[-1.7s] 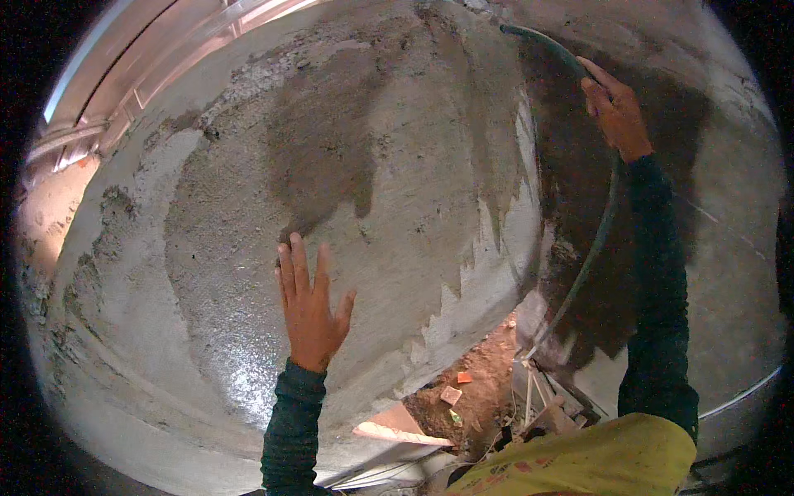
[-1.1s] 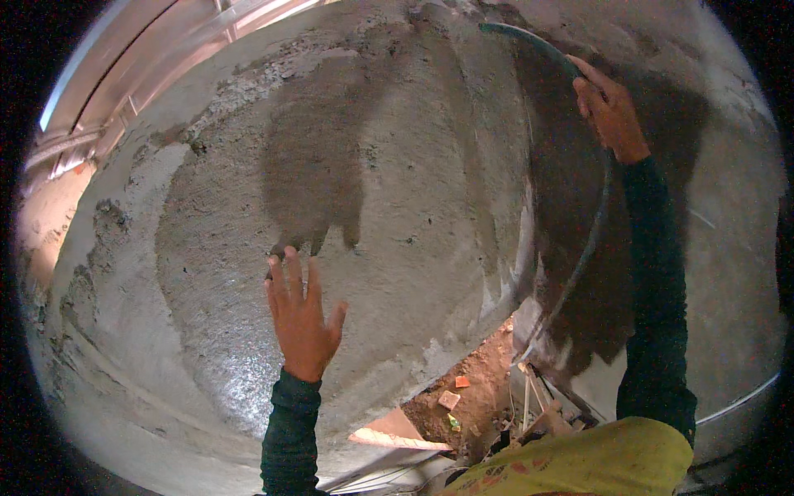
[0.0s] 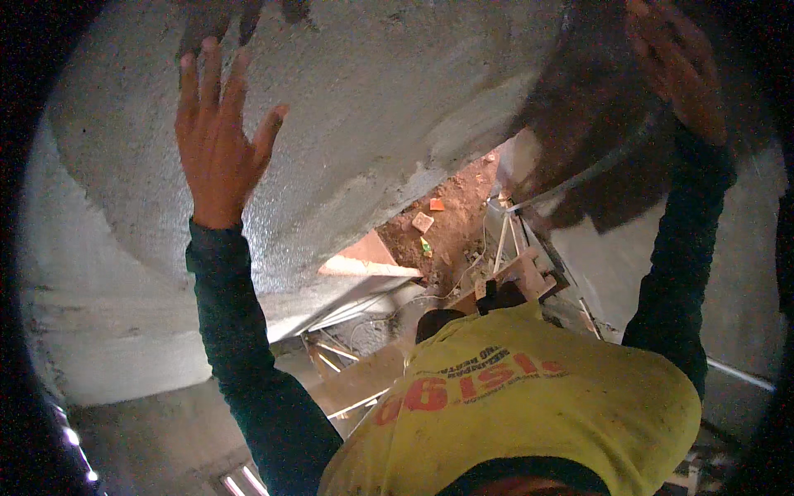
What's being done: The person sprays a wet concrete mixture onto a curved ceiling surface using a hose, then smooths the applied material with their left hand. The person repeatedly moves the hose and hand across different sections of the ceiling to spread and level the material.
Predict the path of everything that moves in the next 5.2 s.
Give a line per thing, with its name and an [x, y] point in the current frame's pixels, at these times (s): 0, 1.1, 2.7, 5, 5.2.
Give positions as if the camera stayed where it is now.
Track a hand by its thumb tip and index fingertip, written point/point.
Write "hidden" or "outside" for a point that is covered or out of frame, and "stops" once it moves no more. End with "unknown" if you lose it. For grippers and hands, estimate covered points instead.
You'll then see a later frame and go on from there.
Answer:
green water hose: [620, 154] [492, 124] [634, 67] [206, 242] [199, 250]
left hand: [278, 102]/[250, 44] [222, 185]/[169, 154] [249, 196]/[196, 161] [174, 251]/[156, 259] [178, 265]/[162, 273]
right hand: [636, 10]/outside outside unknown

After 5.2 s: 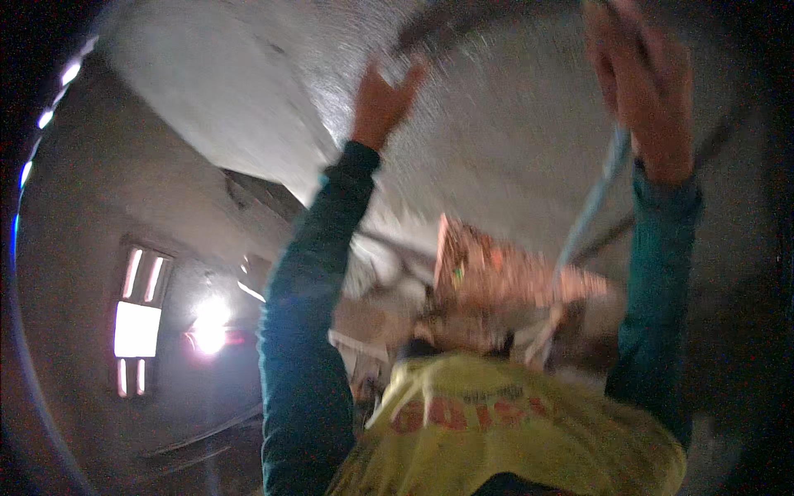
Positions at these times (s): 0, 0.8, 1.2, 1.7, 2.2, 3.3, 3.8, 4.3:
green water hose: [614, 161] [462, 128] [405, 126] [408, 88] [487, 53] [661, 164] [544, 125] [466, 113]
left hand: [426, 73]/[381, 52] [475, 195]/[475, 190] [421, 192]/[431, 209] [436, 202]/[445, 223] [477, 208]/[476, 222] [565, 263]/[563, 251] [519, 229]/[521, 232] [484, 238]/[491, 244]
right hand: [592, 15]/outside [407, 10]/outside [333, 37]/[337, 4] outside outside unknown

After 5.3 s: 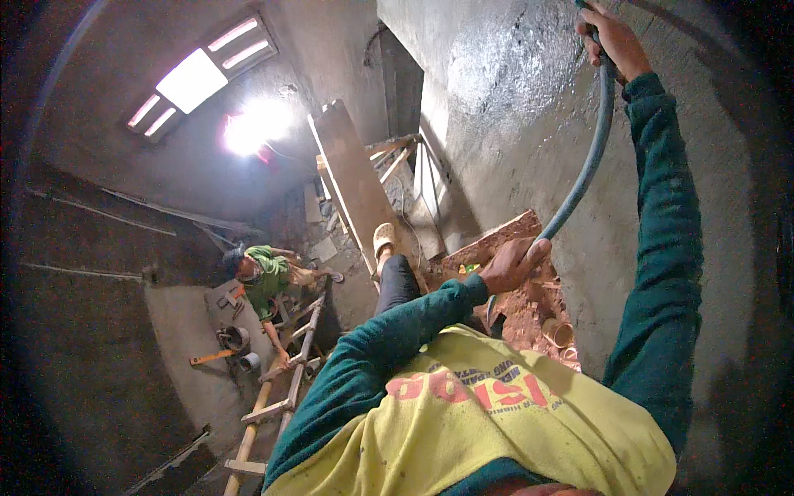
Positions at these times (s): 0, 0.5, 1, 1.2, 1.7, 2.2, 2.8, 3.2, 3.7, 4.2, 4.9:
green water hose: [599, 143] [560, 108] [548, 107] [547, 114] [533, 123] [518, 127] [521, 111] [530, 126] [524, 133] [535, 104] [582, 118]
left hand: [544, 244]/[531, 261] [516, 222]/[513, 237] [501, 220]/[497, 236] [499, 220]/[496, 234] [495, 223]/[495, 241] [488, 221]/[487, 248] [488, 218]/[486, 238] [493, 228]/[486, 251] [492, 229]/[483, 253] [488, 224]/[489, 242] [509, 233]/[502, 249]
right hand: [588, 8]/[581, 21] outside [535, 8]/[523, 9] [530, 31]/[520, 32] [516, 34]/[512, 41] [501, 33]/[504, 32] outside [508, 23]/[510, 20] [499, 35]/[499, 30] outside [603, 10]/outside

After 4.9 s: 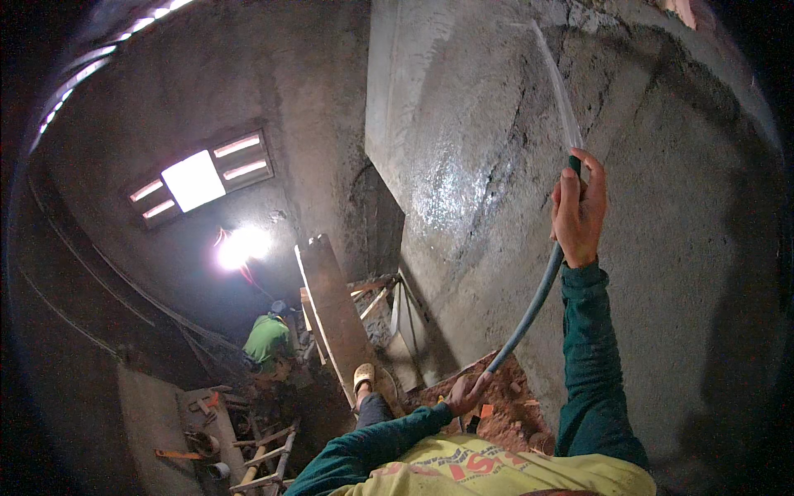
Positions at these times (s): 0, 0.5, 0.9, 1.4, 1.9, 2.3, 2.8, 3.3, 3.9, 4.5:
green water hose: [550, 273] [461, 265] [385, 275] [380, 258] [383, 270] [398, 264] [360, 201] [340, 155] [378, 176] [376, 102]
left hand: [487, 377]/[482, 390] [438, 369]/[431, 360] [391, 264]/[406, 291] [393, 248]/[397, 277] [400, 252]/[407, 276] [401, 185]/[407, 203] [361, 122]/[369, 133] [344, 85]/[349, 80] [375, 105]/[380, 120] [363, 45]/[369, 56]
right hand: [570, 172]/[572, 153] [496, 189]/[504, 166] [421, 376]/[428, 364] [409, 363]/[420, 360] [416, 372]/[418, 368] [438, 375]/[439, 377] [389, 300]/[395, 301] [354, 230]/[359, 234] [410, 292]/[420, 298] [404, 193]/[412, 202]

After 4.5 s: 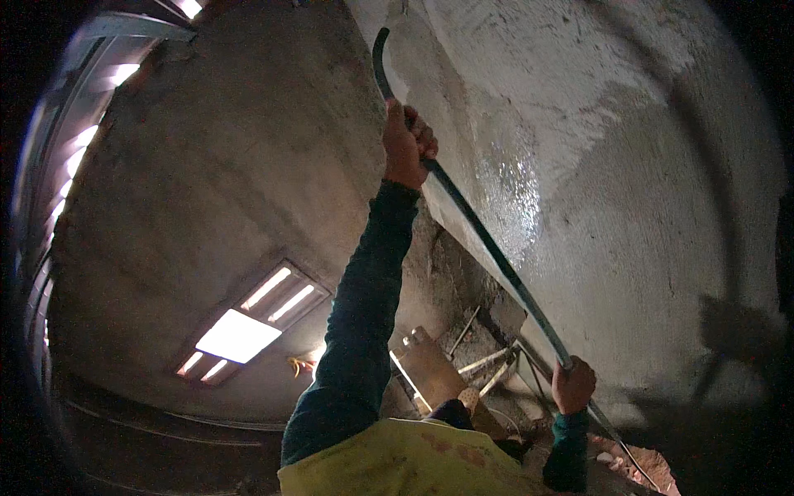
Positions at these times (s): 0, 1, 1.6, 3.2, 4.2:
green water hose: [478, 226] [565, 121] [552, 114] [575, 170] [633, 160]
left hand: [394, 102]/[416, 121] [450, 1]/[462, 7] outside [480, 29]/[482, 28] outside
right hand: [557, 361]/[568, 365] [627, 285]/[635, 311] [626, 279]/[636, 295] [635, 358]/[642, 380] [657, 362]/[659, 384]

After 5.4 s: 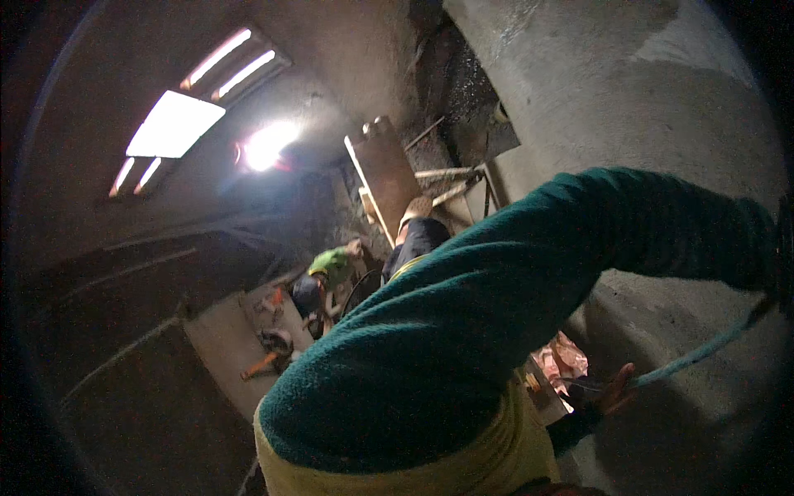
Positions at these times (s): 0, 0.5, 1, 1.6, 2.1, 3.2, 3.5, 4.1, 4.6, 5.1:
green water hose: [707, 350] [710, 338] [681, 346] [699, 298] [731, 253] [694, 354] [669, 345] [645, 368] [671, 240] [683, 41]
right hand: [631, 366]/[632, 366] [623, 358]/[622, 358] [611, 360]/[611, 363] [601, 343]/[603, 343] [617, 338]/[616, 331] [599, 366]/[594, 365] [589, 374]/[584, 371] [580, 371]/[573, 375] [598, 320]/[591, 329] [641, 220]/[637, 251]

